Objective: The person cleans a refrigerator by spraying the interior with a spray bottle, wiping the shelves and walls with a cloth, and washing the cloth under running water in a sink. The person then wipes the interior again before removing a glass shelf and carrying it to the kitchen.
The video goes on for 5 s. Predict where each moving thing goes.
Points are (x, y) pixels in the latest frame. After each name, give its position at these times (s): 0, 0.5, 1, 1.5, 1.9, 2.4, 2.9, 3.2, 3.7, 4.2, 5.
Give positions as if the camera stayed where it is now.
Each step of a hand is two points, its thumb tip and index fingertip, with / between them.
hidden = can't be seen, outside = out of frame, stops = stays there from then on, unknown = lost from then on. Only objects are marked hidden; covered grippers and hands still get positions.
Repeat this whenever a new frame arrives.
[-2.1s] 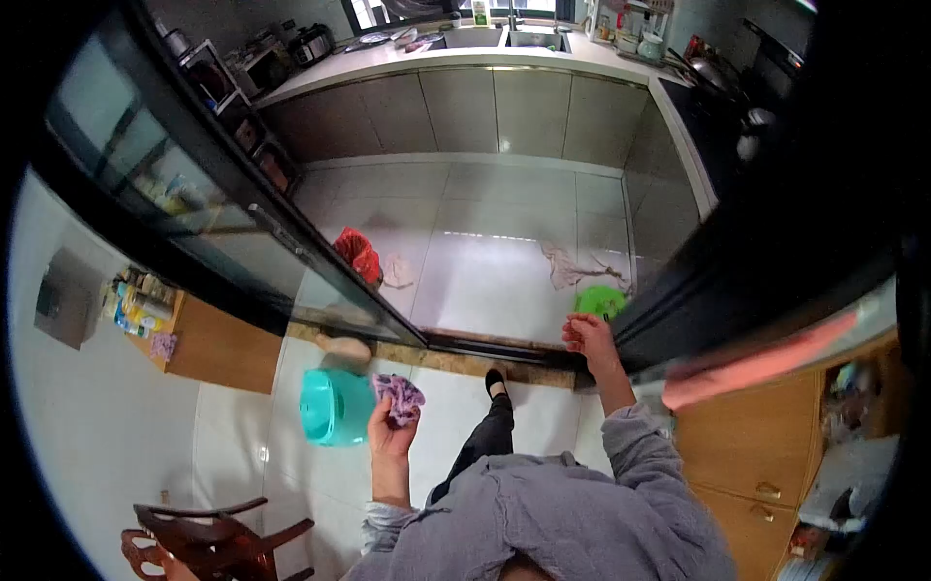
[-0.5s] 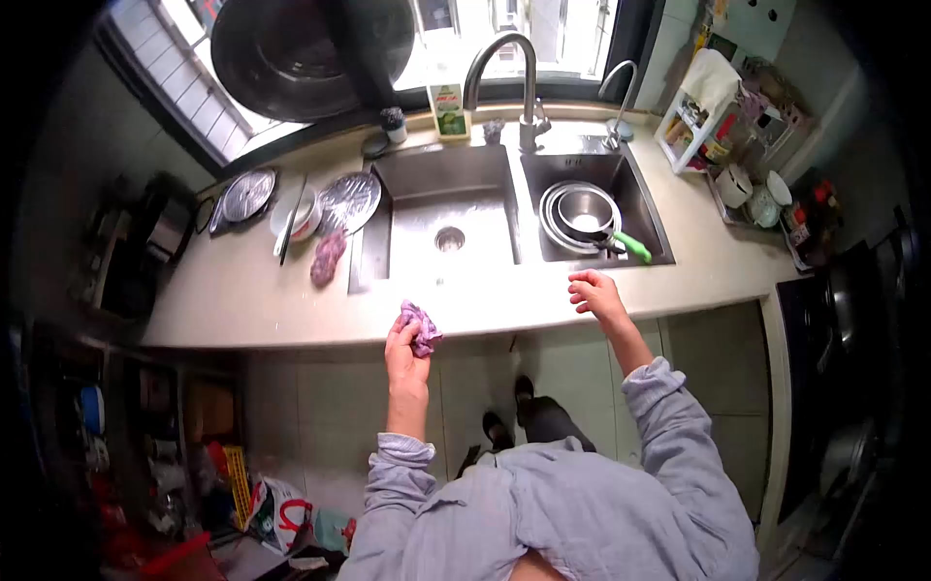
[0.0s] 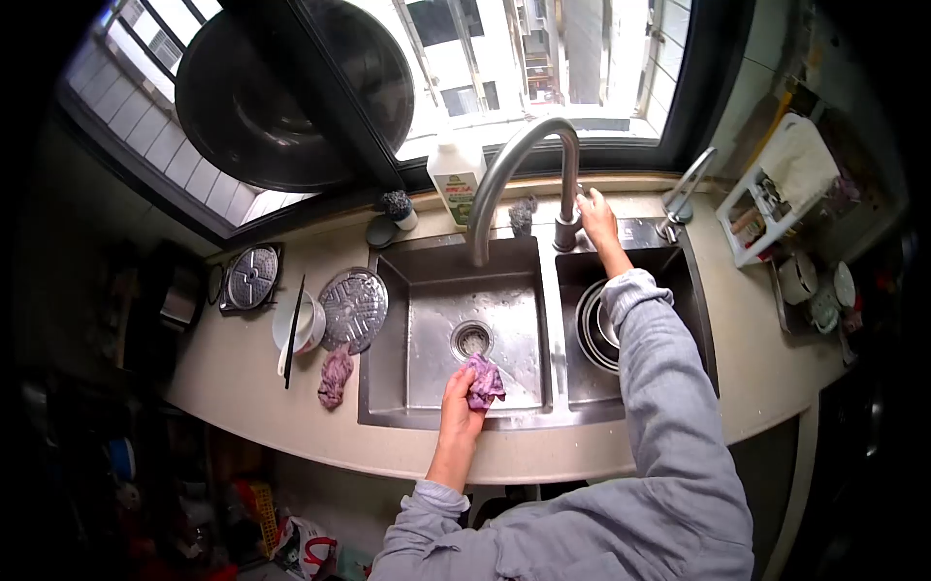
purple patterned cloth: (484, 382) (491, 310) (490, 316) (481, 328) (485, 338) (484, 340) (495, 352) (496, 360) (499, 363) (502, 366) (480, 319)
left hand: (473, 372)/(473, 362) (485, 303)/(487, 293) (470, 309)/(475, 301) (473, 303)/(473, 296) (470, 311)/(470, 305) (472, 318)/(486, 323) (489, 327)/(500, 329) (508, 359)/(506, 348) (502, 342)/(490, 342) (518, 368)/(514, 359) (495, 321)/(491, 305)
right hand: (579, 195)/(592, 189) (551, 247)/(555, 238) (507, 318)/(503, 300) (497, 314)/(489, 300) (501, 326)/(505, 324) (473, 356)/(472, 342) (485, 319)/(479, 310) (480, 328)/(473, 316) (479, 315)/(474, 310) (484, 326)/(476, 320) (488, 321)/(485, 305)

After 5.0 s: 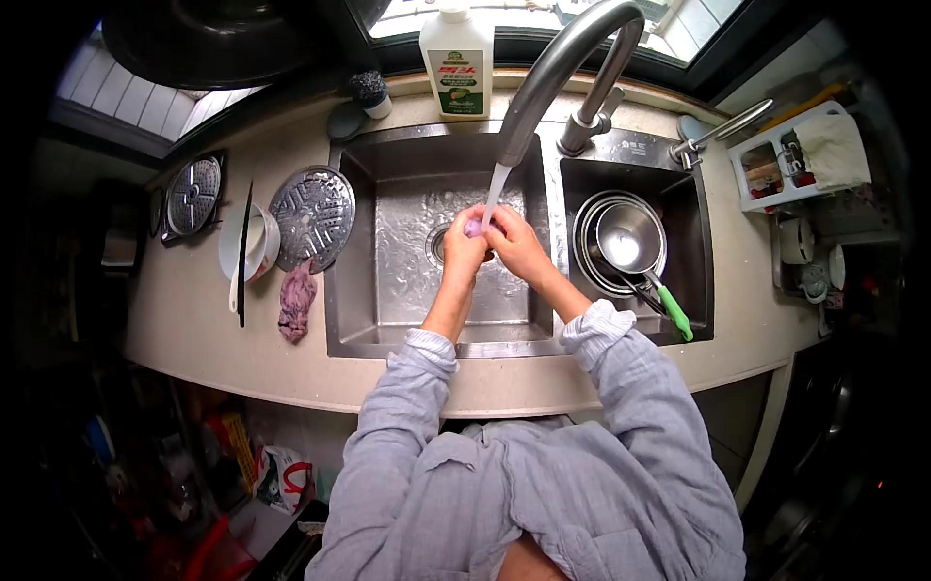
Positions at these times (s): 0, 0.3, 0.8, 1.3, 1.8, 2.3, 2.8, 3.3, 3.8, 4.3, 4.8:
purple patterned cloth: (476, 228) (488, 237) (495, 236) (491, 305) (560, 404) (609, 478) (640, 526) outside outside outside outside
left hand: (492, 231)/(487, 212) (494, 233)/(486, 223) (495, 232)/(494, 221) (505, 290)/(504, 280) (484, 296)/(478, 287) (493, 325)/(494, 319) (657, 529)/(671, 511) outside outside outside outside
right hand: (488, 232)/(483, 212) (610, 117)/(632, 107) (599, 117)/(610, 109) (470, 262)/(452, 252) (473, 234)/(464, 255) (501, 270)/(492, 268) (621, 534)/(641, 522) outside outside outside outside

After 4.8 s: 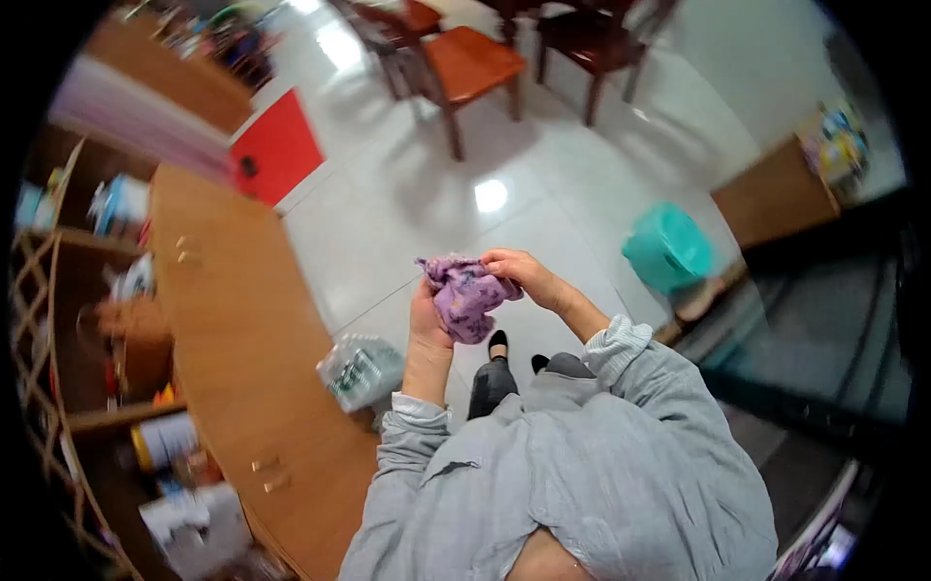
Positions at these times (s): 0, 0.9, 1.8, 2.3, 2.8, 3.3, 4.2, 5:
purple patterned cloth: (468, 296) (750, 498) outside outside outside (781, 533) (671, 494) (375, 173)
left hand: (428, 268)/(456, 260) (767, 472)/(760, 484) outside outside outside (784, 526)/(787, 519) (685, 506)/(672, 487) (372, 160)/(371, 147)
right hand: (493, 268)/(476, 272) (760, 513)/(759, 510) outside outside outside (792, 528)/(794, 525) (666, 456)/(653, 464) (386, 151)/(367, 161)

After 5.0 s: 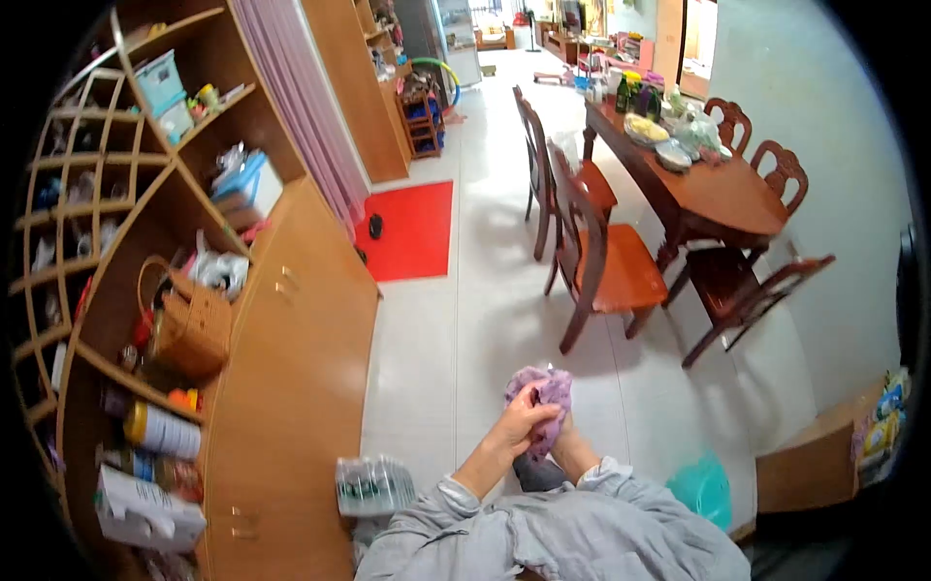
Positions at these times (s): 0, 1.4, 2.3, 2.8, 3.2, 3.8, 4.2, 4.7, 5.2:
purple patterned cloth: (543, 404) (457, 90) (474, 56) (471, 44) (479, 37) (472, 36) (464, 37) (446, 30) (432, 18)
left hand: (556, 406)/(558, 384) (451, 84)/(451, 85) (468, 53)/(469, 52) (464, 43)/(465, 41) (473, 35)/(475, 34) (466, 35)/(466, 34) (456, 37)/(453, 37) (441, 30)/(440, 30) (430, 17)/(430, 17)
right hand: (560, 382)/(535, 375) (470, 88)/(469, 87) (484, 54)/(484, 54) (478, 41)/(479, 41) (486, 38)/(487, 37) (478, 36)/(477, 36) (467, 35)/(466, 36) (449, 29)/(448, 29) (433, 17)/(432, 16)

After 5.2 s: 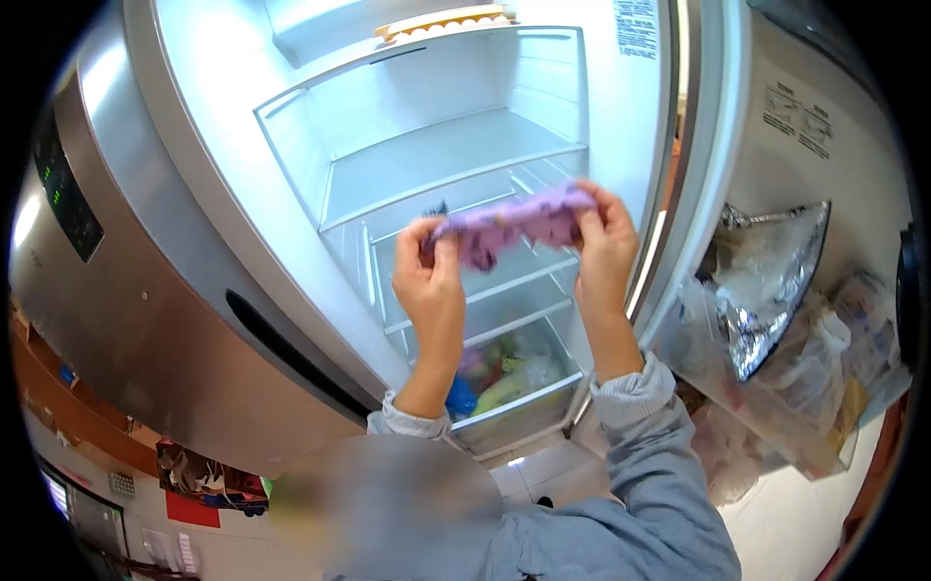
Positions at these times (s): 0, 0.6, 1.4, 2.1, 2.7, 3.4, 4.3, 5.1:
purple patterned cloth: (509, 225) (421, 147) (329, 80) (383, 61) (513, 17) (389, 40) (480, 12) (409, 3)
left hand: (444, 233)/(444, 226) (433, 32)/(423, 37) (289, 83)/(303, 89) (330, 93)/(335, 98) (417, 110)/(419, 97) (381, 18)/(372, 19) (408, 33)/(418, 5) outside
right hand: (583, 202)/(577, 187) (439, 21)/(447, 17) (307, 77)/(316, 78) (392, 54)/(385, 42) (518, 9)/(513, 6) (388, 46)/(395, 39) (483, 7)/(495, 21) outside

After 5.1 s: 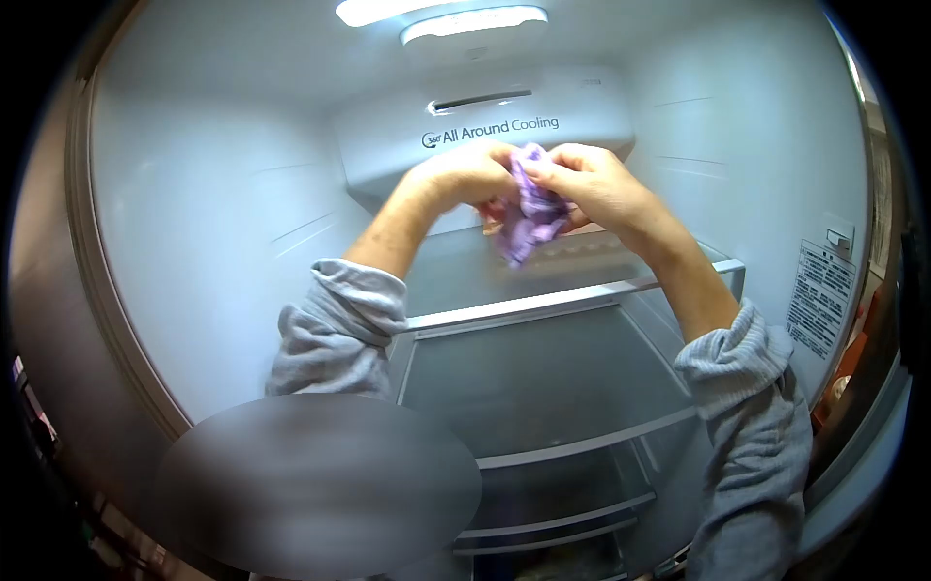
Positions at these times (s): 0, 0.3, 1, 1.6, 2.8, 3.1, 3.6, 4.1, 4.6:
purple patterned cloth: (529, 206) (404, 213) (471, 226) (475, 237) outside outside (496, 548) (494, 550) (486, 526)
peach plastic egg box: (570, 237) (570, 237) (550, 216) (578, 216) (563, 512) outside (529, 505) (533, 503) (542, 548)
left hand: (525, 195)/(530, 185) (391, 195)/(404, 190) (472, 215)/(486, 189) (512, 232)/(493, 217) unknown
right hand: (530, 162)/(536, 179) (480, 209)/(491, 180) (578, 216)/(572, 185) (569, 177)/(590, 170) unknown

